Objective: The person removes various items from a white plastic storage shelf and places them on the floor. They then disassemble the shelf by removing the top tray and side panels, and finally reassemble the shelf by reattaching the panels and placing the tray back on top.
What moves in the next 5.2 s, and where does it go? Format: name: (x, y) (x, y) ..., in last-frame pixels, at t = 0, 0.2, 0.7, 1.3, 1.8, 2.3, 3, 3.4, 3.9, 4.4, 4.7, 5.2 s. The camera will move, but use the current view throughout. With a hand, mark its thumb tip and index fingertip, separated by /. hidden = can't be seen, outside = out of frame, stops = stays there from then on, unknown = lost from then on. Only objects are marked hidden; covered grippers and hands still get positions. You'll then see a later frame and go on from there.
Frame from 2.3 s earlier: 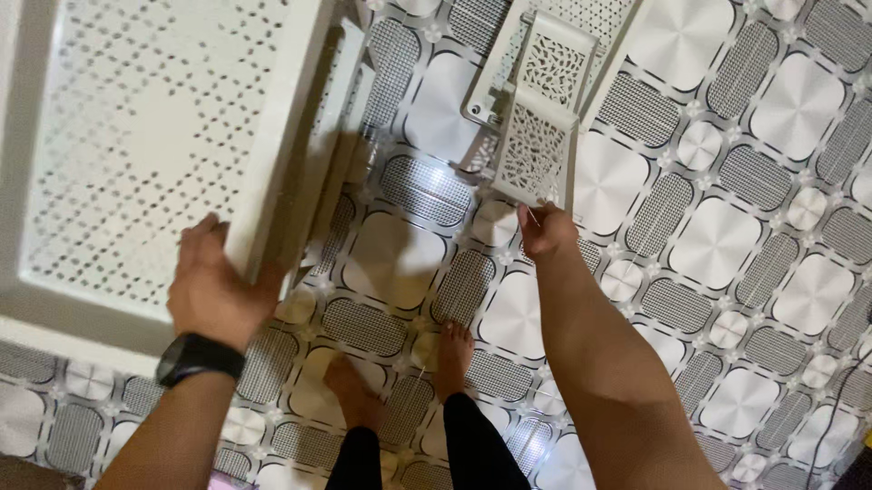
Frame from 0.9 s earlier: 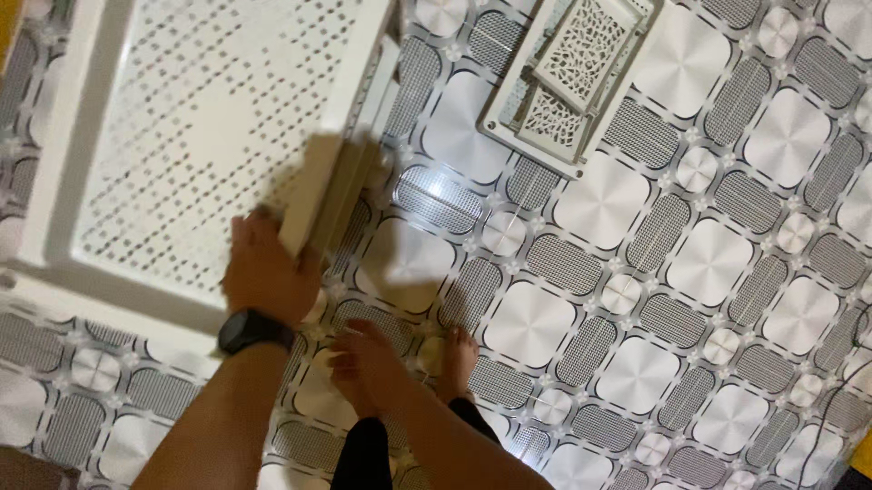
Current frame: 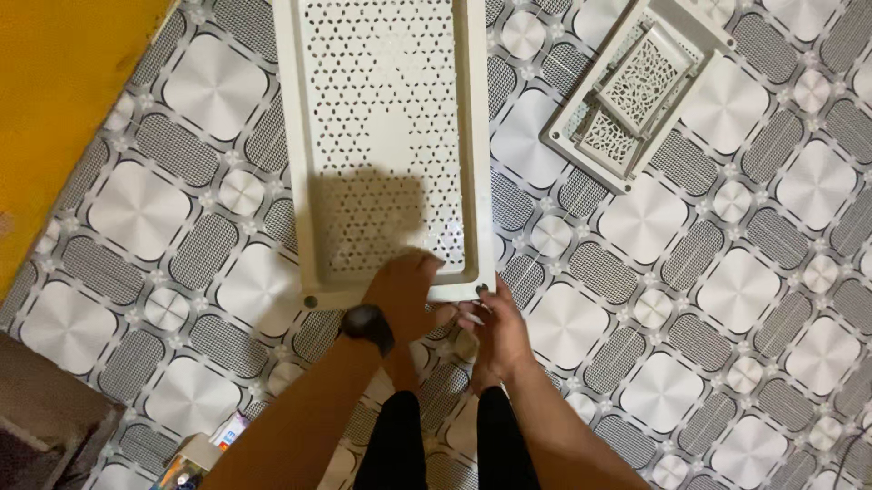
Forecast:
white plastic storage shelf: (386, 150) (390, 148) (380, 138) (538, 434) outside (773, 467) outside outside outside outside outside outside
left hand: (445, 309)/(433, 263) (431, 308)/(428, 274) (430, 289)/(423, 260) (603, 474)/(560, 402) outside/(480, 481) outside outside/(810, 426) outside/(760, 401) outside/(747, 397) (818, 397)/(635, 345) (820, 401)/(636, 340) (802, 396)/(621, 323)
right hand: (484, 294)/(482, 274) (498, 280)/(486, 268) (471, 305)/(494, 253) (599, 376)/(600, 336) outside outside outside outside (843, 370)/outside (783, 470)/(756, 378) (786, 485)/(760, 392) (770, 451)/(747, 369)

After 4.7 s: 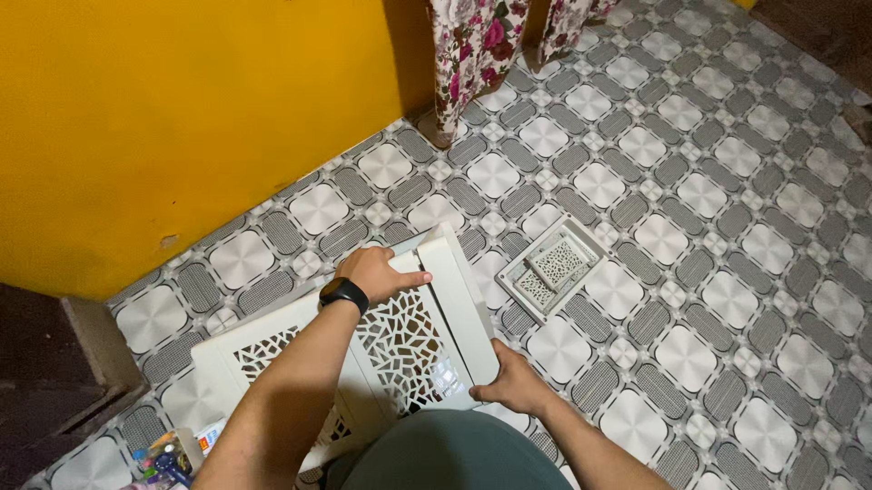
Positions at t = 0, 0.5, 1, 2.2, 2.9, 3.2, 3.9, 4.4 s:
white plastic storage shelf: (354, 354) (355, 356) (360, 345) (389, 338) (375, 259) (387, 265) (397, 281) (370, 259)
left hand: (428, 281)/(392, 274) (426, 282)/(391, 270) (457, 298)/(422, 286) (380, 278)/(370, 282) (369, 286)/(353, 287) (399, 317)/(373, 310) (396, 243)/(356, 196) (374, 157)/(393, 132)
right hand: (472, 392)/(475, 348) (479, 387)/(488, 354) (456, 335)/(500, 264) (442, 301)/(465, 280) (456, 277)/(473, 258) (409, 258)/(427, 236) (383, 295)/(393, 274) (373, 314)/(371, 293)

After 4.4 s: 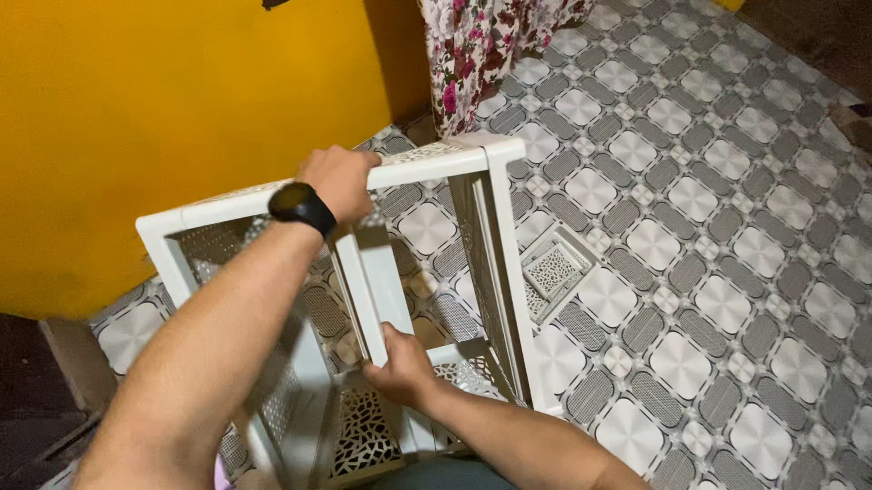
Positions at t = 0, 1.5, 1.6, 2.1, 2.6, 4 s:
white plastic storage shelf: (361, 306) (355, 335) (346, 339) (353, 365) (344, 386) (345, 377)
left hand: (360, 198)/(379, 170) (370, 241)/(329, 245) (366, 255)/(333, 258) (359, 299)/(347, 293) (355, 321)/(339, 306) (389, 313)/(355, 316)
right hand: (367, 363)/(364, 340) (438, 391)/(425, 404) (434, 399)/(431, 409) (431, 433)/(429, 421) (491, 333)/(510, 314) (430, 291)/(439, 277)

